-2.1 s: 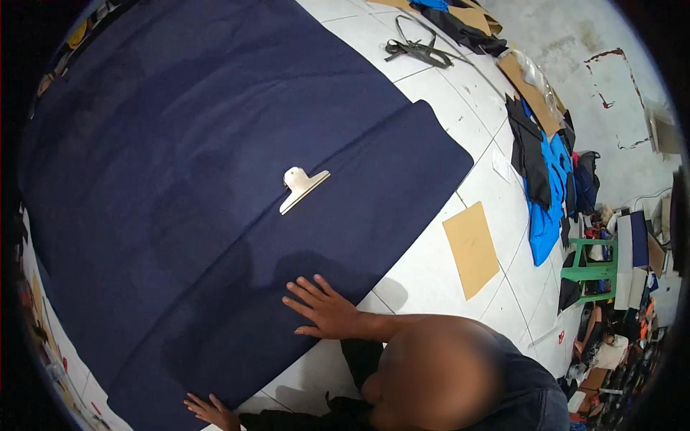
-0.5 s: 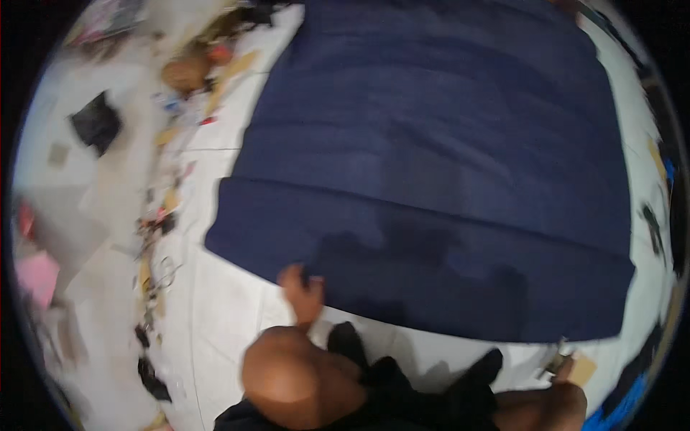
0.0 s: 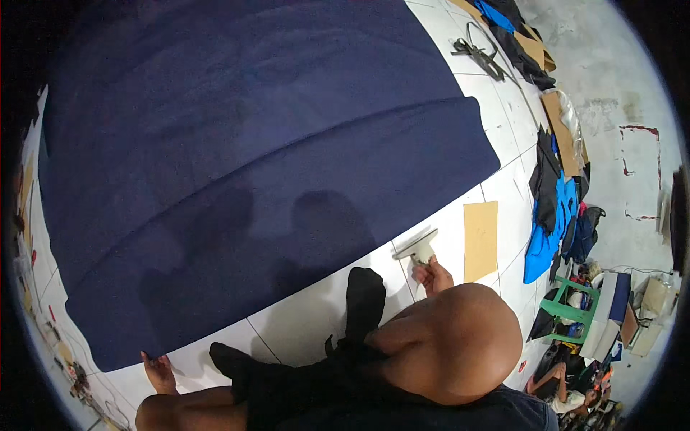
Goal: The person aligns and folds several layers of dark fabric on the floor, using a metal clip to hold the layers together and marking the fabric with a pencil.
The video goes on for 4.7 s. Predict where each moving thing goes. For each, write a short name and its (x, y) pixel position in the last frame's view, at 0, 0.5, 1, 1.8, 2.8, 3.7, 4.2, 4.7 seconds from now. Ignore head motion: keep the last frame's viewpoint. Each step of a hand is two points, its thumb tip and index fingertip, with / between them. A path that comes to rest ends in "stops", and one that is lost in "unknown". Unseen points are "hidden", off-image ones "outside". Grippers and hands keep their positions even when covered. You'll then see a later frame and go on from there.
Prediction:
dark navy fabric sheet: (248, 151) (220, 112) (207, 143) (195, 85) (191, 133) (201, 151) (207, 147) (237, 109)
large metal clip: (418, 248) (405, 231) (455, 237) (362, 107) stops
left hand: (141, 348)/(149, 344) (145, 346)/(152, 342) (134, 380)/(135, 371) (146, 270)/(130, 264) (114, 350)/(121, 346) (123, 370)/(131, 371) (117, 371)/(125, 364) (130, 347)/(140, 360)
right hand: (432, 257)/(422, 262) (421, 229)/(408, 237) (479, 206)/(464, 203) (344, 155)/(359, 138) (407, 144)/(415, 121) (333, 121)/(331, 112) (303, 143)/(311, 125) (308, 205)/(310, 171)

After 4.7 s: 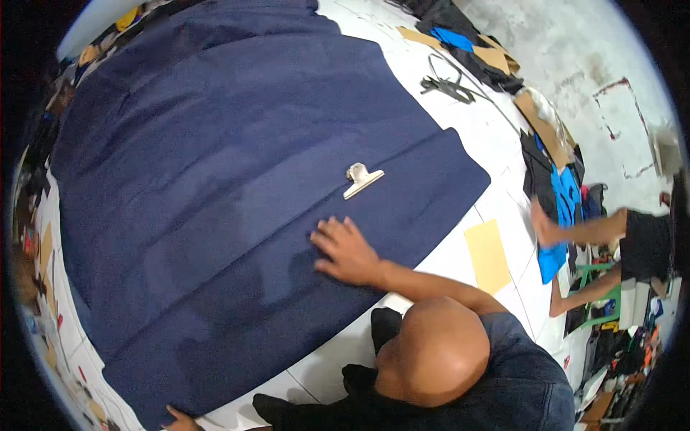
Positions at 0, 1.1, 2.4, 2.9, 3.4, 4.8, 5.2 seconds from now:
dark navy fabric sheet: (237, 194) (237, 194) (237, 194) (234, 198) (231, 226) (217, 178) (201, 203)
large metal clip: (361, 179) (342, 190) (423, 269) (432, 261) (476, 241) (328, 161) (328, 161)
left hand: (169, 410)/(179, 422) (212, 377)/(185, 368) (181, 417)/(189, 414) (207, 396)/(211, 395) outside (178, 386)/(180, 379) (149, 418)/(153, 411)
right hand: (320, 261)/(315, 232) (329, 174)/(336, 159) (435, 272)/(430, 280) (450, 235)/(448, 244) (467, 224)/(456, 229) (398, 204)/(399, 209) (358, 196)/(354, 171)

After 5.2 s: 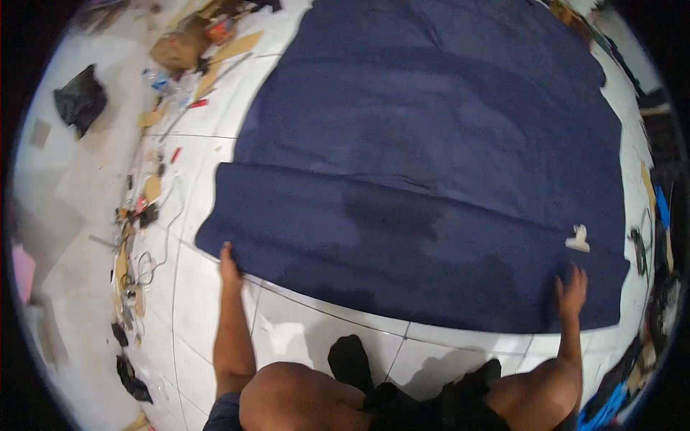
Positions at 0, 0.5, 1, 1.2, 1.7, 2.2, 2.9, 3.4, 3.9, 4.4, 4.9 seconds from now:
dark navy fabric sheet: (431, 151) (422, 179) (427, 192) (406, 173) (409, 156) (482, 169) stops
large metal clip: (579, 239) (579, 239) (579, 239) (579, 239) (579, 239) (579, 239) (579, 239) (579, 239) (572, 250) (574, 242) (529, 379)
left hand: (219, 242)/(227, 239) (198, 234)/(206, 237) (196, 248)/(199, 254) (191, 243)/(195, 248) (215, 256)/(210, 264) (249, 258)/(237, 256) (319, 276)/(310, 251) (308, 279)/(303, 248) (335, 296)/(315, 251) (347, 291)/(331, 255) (327, 283)/(317, 261)
right hand: (557, 277)/(571, 260) (537, 225)/(540, 221) (542, 239)/(544, 229) (544, 250)/(548, 234) (526, 282)/(540, 258) (475, 327)/(494, 306) (588, 327)/(592, 330) (604, 271)/(607, 275) (561, 243)/(570, 232) (580, 222)/(569, 226) (538, 373)/(525, 378)

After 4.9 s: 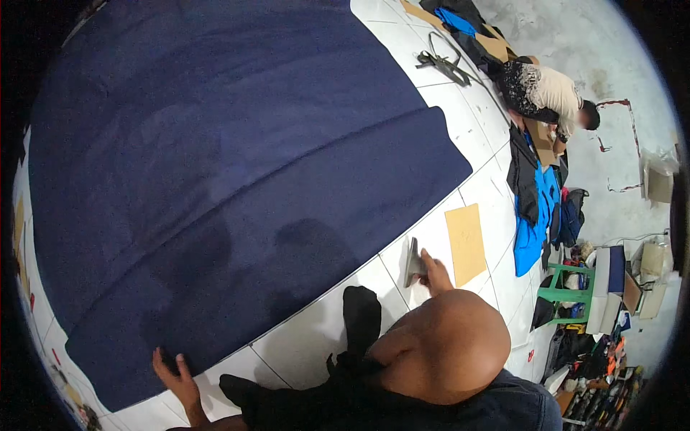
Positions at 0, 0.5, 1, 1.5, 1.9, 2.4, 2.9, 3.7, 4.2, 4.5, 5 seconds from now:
dark navy fabric sheet: (216, 167) (216, 167) (216, 167) (220, 133) (194, 165) (193, 118) (198, 111) (164, 183) (163, 198) (162, 206) (165, 207)
large metal clip: (415, 263) (402, 244) (392, 235) (400, 247) (460, 181) (320, 108) stops
left hand: (176, 355)/(157, 347) (151, 388)/(157, 384) (149, 359)/(154, 356) (147, 382)/(151, 377) (90, 394)/(90, 384) (158, 298)/(134, 285) (110, 322)/(118, 318) (114, 390)/(120, 382) (112, 396)/(119, 396) (116, 398)/(126, 400) (132, 407)/(142, 408)
right hand: (423, 246)/(420, 257) (415, 246)/(408, 257) (402, 229)/(395, 242) (414, 222)/(411, 226) (464, 146)/(451, 150) (328, 190)/(339, 169) (355, 162)/(354, 171) (314, 154)/(307, 129) (304, 141)/(306, 131) (309, 143)/(308, 133) (319, 156)/(314, 139)

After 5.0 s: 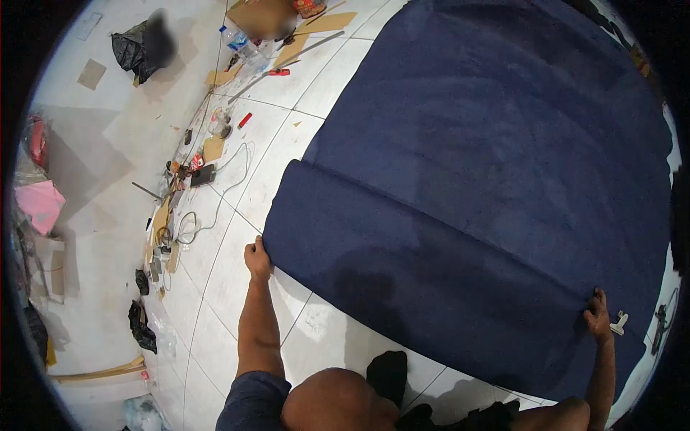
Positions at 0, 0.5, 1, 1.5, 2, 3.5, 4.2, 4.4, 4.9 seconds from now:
dark navy fabric sheet: (480, 199) (520, 229) (576, 240) (576, 240) (576, 240) (576, 240) (524, 223) (550, 240) (552, 179)
large metal clip: (619, 323) (619, 323) (619, 323) (619, 323) (613, 331) (556, 399) (555, 421) (596, 428) (626, 310)
left hand: (258, 233)/(261, 244) (298, 261)/(305, 263) (361, 262)/(339, 241) (389, 288)/(382, 262) (396, 298)/(394, 261) (321, 258)/(325, 260) (281, 273)/(287, 265) (284, 229)/(289, 218) (414, 243)/(403, 210)
right hand: (584, 313)/(590, 297) (552, 350)/(572, 331) (510, 366)/(531, 347) (574, 382)/(586, 382) (606, 301)/(612, 297) (543, 405)/(535, 405) (538, 422)/(527, 418) (608, 410)/(603, 401) (574, 336)/(588, 328)

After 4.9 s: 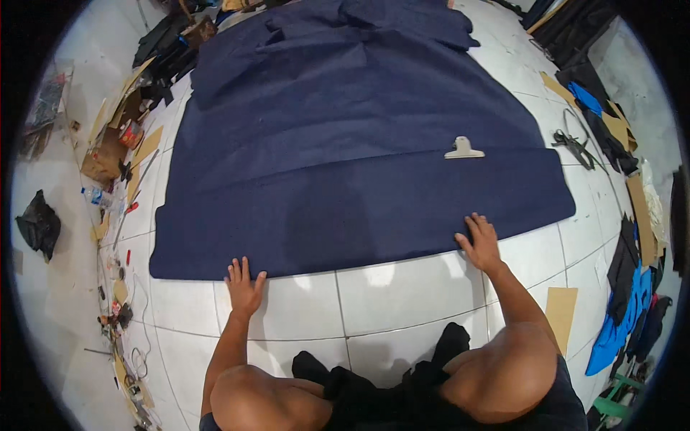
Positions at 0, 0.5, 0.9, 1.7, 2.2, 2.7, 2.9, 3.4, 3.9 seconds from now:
dark navy fabric sheet: (350, 145) (363, 141) (340, 148) (320, 177) (319, 191) (321, 182) (334, 177) (365, 174) (365, 174)
left hand: (261, 272)/(241, 256) (216, 268)/(219, 271) (233, 295)/(240, 295) (170, 318)/(177, 324) (178, 334)/(186, 342) (184, 329)/(185, 342) (231, 330)/(241, 332) (244, 318)/(221, 311) (293, 320)/(274, 299)
right hand: (457, 233)/(469, 216) (485, 233)/(485, 245) (503, 238)/(497, 241) (425, 198)/(428, 187) (442, 200)/(439, 197) (439, 237)/(441, 220) (513, 262)/(518, 260) (468, 284)/(488, 266) (512, 252)/(525, 242)

